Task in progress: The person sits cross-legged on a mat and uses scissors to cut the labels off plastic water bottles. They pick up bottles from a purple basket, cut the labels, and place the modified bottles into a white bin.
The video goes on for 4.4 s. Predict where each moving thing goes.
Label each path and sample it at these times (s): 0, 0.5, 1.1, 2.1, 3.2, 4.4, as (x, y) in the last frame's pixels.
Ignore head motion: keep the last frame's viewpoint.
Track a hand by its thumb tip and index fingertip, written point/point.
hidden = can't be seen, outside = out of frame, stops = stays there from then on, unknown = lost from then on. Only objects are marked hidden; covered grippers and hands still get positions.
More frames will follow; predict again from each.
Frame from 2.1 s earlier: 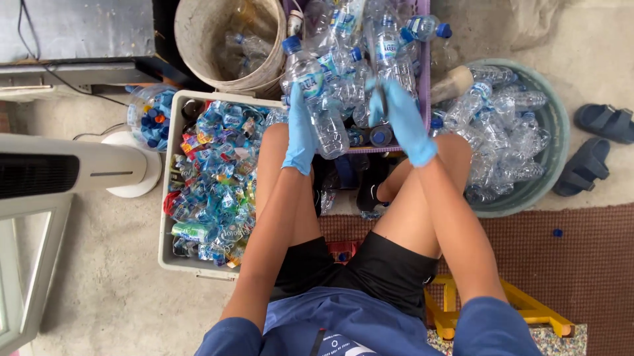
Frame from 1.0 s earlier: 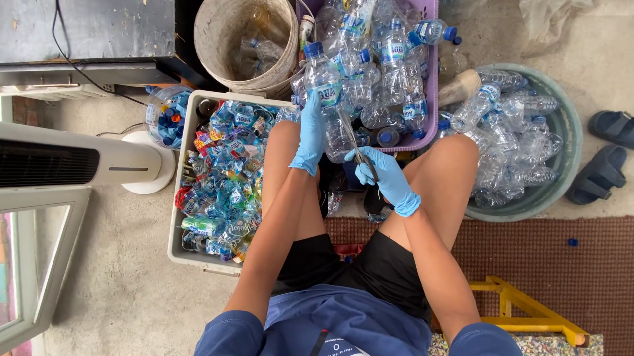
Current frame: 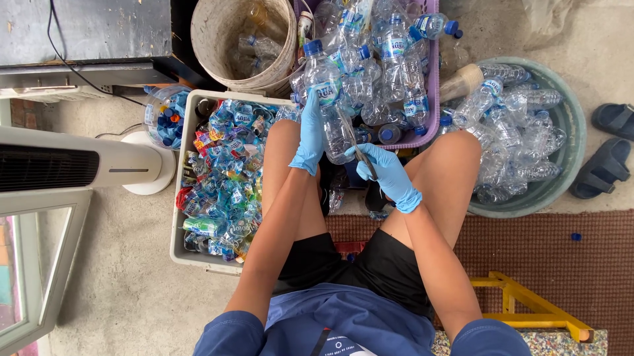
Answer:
blue Aqua bottle label: (324, 91) (329, 91) (331, 92) (336, 96) stops
blue bottle cap: (313, 46) (319, 48) (322, 50) (330, 54) stops
left hand: (316, 97)/(315, 88) (319, 103)/(314, 88) (323, 105)/(315, 89) (336, 111)/(326, 94) (336, 114)/(327, 95) (328, 109)/(327, 94)

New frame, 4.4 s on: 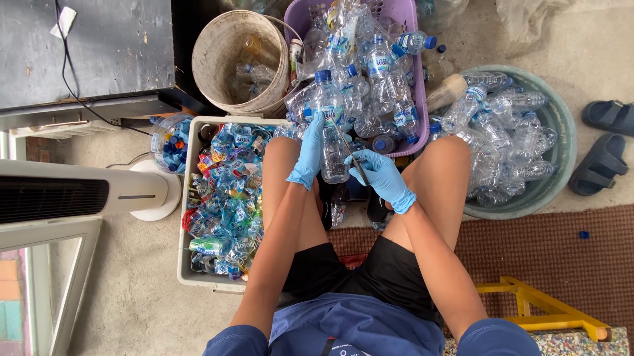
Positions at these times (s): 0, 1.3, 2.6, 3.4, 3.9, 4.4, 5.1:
metal scissors with dark handles: (352, 157) (371, 150) hidden hidden hidden hidden hidden
small clear plastic water bottle: (330, 127) (325, 126) (204, 241) (203, 242) (227, 249) (206, 274) (215, 252)
blue Aqua bottle label: (328, 114) (321, 111) (203, 238) (204, 238) (208, 231) (215, 229) hidden
blue bottle cap: (323, 76) (309, 73) (188, 224) (190, 226) (183, 239) (177, 251) (209, 228)
left hand: (322, 125)/(320, 112) (309, 120)/(308, 110) (215, 237)/(206, 237) (223, 244)/(199, 242) (237, 268)/(207, 252) (219, 266)/(198, 266) (233, 263)/(202, 250)
right hand: (347, 169)/(348, 158) (360, 160)/(357, 141) (204, 231)/(220, 232) (209, 245)/(220, 243) (201, 228)/(209, 230) (217, 230)/(226, 232) (194, 230)/(216, 228)

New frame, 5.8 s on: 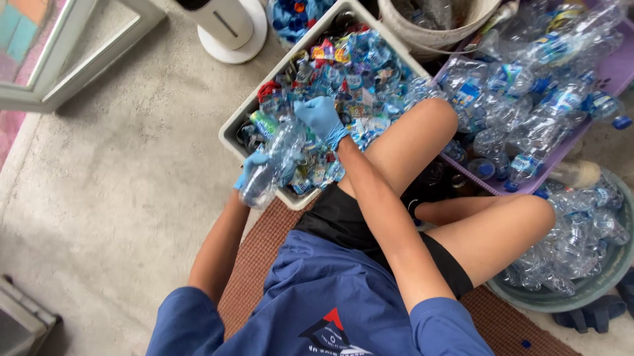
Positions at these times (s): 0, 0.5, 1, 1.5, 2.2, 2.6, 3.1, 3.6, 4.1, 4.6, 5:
metal scissors with dark handles: hidden hidden hidden (320, 110) (320, 110) (320, 110) (320, 110) (320, 110) (324, 110) (326, 102) (324, 97)
small clear plastic water bottle: (274, 161) (264, 155) (273, 153) (288, 141) (313, 88) (410, 31) hidden hidden hidden hidden hidden
blue bottle cap: (300, 110) (287, 104) (316, 83) (307, 1) hidden hidden hidden hidden hidden hidden hidden
left hand: (278, 163)/(293, 150) (246, 149)/(279, 147) (253, 136)/(292, 133) (275, 125)/(298, 121) (324, 77)/(324, 77) (350, 112)/(346, 105) (341, 129)/(345, 123) (346, 125)/(332, 133) (342, 126)/(334, 138) (343, 123)/(337, 123) (344, 115)/(336, 107)
right hand: (295, 101)/(304, 121) (288, 91)/(283, 99) (308, 81)/(308, 79) (297, 8)/outside (314, 109)/(334, 99) (417, 31)/(404, 33) (435, 25)/(427, 20) (394, 63)/(390, 78) (373, 81)/(380, 99) (340, 107)/(339, 110) (338, 106)/(334, 93)

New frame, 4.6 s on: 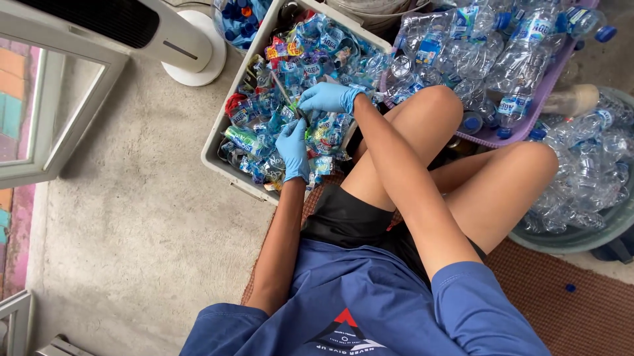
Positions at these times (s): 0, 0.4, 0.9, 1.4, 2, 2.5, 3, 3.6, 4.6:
metal scissors with dark handles: (289, 101) (282, 97) (386, 17) (605, 77) (557, 66) (514, 69) (499, 64) (503, 61) (481, 89)
larger clear plastic water bottle: hidden hidden hidden (463, 51) (471, 57) outside (251, 74) (347, 22) (494, 11)
blue Aqua bottle label: hidden hidden hidden (439, 44) (444, 40) outside (235, 60) outside outside
left hand: (308, 117)/(304, 119) (302, 110)/(294, 105) (382, 55)/(382, 28) (475, 33)/(448, 58) (478, 31)/(457, 46) outside (256, 75)/(257, 73) (350, 40)/(349, 8) (473, 42)/(481, 4)
right hand: (300, 103)/(301, 106) (294, 103)/(288, 91) (375, 41)/(383, 22) (606, 74)/(602, 60) (549, 71)/(554, 63) (511, 65)/(515, 56) (484, 72)/(485, 63) (498, 70)/(490, 56) (479, 111)/(485, 89)

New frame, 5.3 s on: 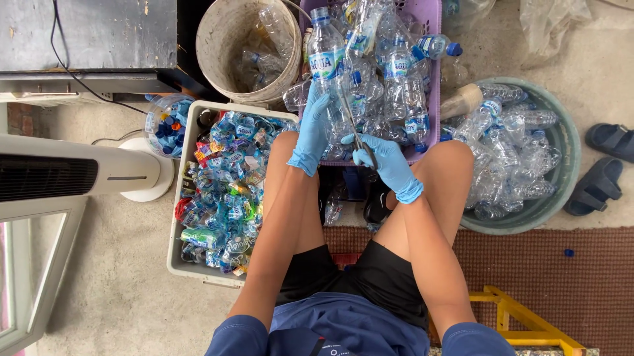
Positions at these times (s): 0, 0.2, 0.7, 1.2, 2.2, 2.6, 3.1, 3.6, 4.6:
metal scissors with dark handles: (355, 133) (355, 133) (352, 136) (358, 136) (365, 136) (380, 129) stops
larger clear plastic water bottle: (331, 79) (333, 80) (339, 84) (340, 86) (348, 89) (365, 84) (369, 91) (368, 93) (367, 99)
blue Aqua bottle label: (328, 62) (330, 63) (335, 71) (338, 72) (347, 75) (363, 68) (368, 78) (368, 83) (367, 88)
left hand: (325, 101)/(314, 80) (331, 101)/(315, 79) (339, 105)/(319, 81) (337, 104)/(312, 79) (347, 109)/(322, 74) (362, 105)/(339, 71) (366, 112)/(346, 80) (367, 117)/(348, 86) (366, 121)/(347, 89)
right hand: (357, 150)/(349, 137) (355, 151)/(351, 134) (353, 157)/(350, 139) (356, 157)/(356, 137) (359, 155)/(361, 135) (373, 144)/(368, 132) (378, 144)/(370, 133) (376, 148)/(378, 131) (374, 150)/(376, 133)

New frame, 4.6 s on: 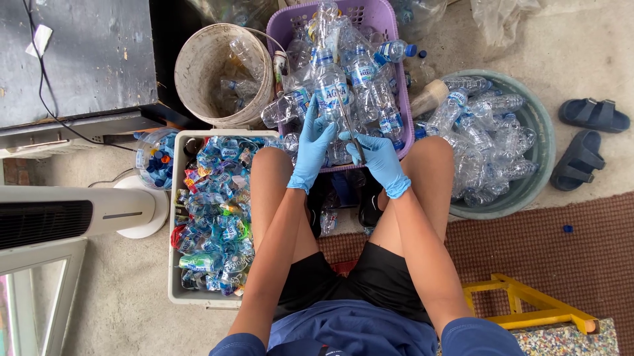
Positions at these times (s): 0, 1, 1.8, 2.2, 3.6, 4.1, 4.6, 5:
metal scissors with dark handles: (351, 133) (363, 141) hidden hidden hidden hidden hidden hidden
larger clear plastic water bottle: (334, 105) (319, 104) (200, 292) (199, 256) (177, 286) (189, 182) hidden hidden
blue Aqua bottle label: (332, 95) (315, 90) (194, 289) (195, 250) (212, 237) hidden hidden hidden
left hand: (336, 124)/(314, 99) (317, 120)/(295, 96) (209, 301)/(184, 302) (216, 255)/(181, 254) (176, 293)/(173, 286) (187, 235)/(181, 222) (207, 254)/(212, 245) (225, 217)/(229, 226)
right hand: (348, 150)/(348, 135) (355, 142)/(356, 123) (241, 210)/(244, 207) (198, 249)/(215, 244) (198, 246)/(225, 235) (190, 212)/(199, 199) (225, 134)/(238, 115) (218, 158)/(227, 151)

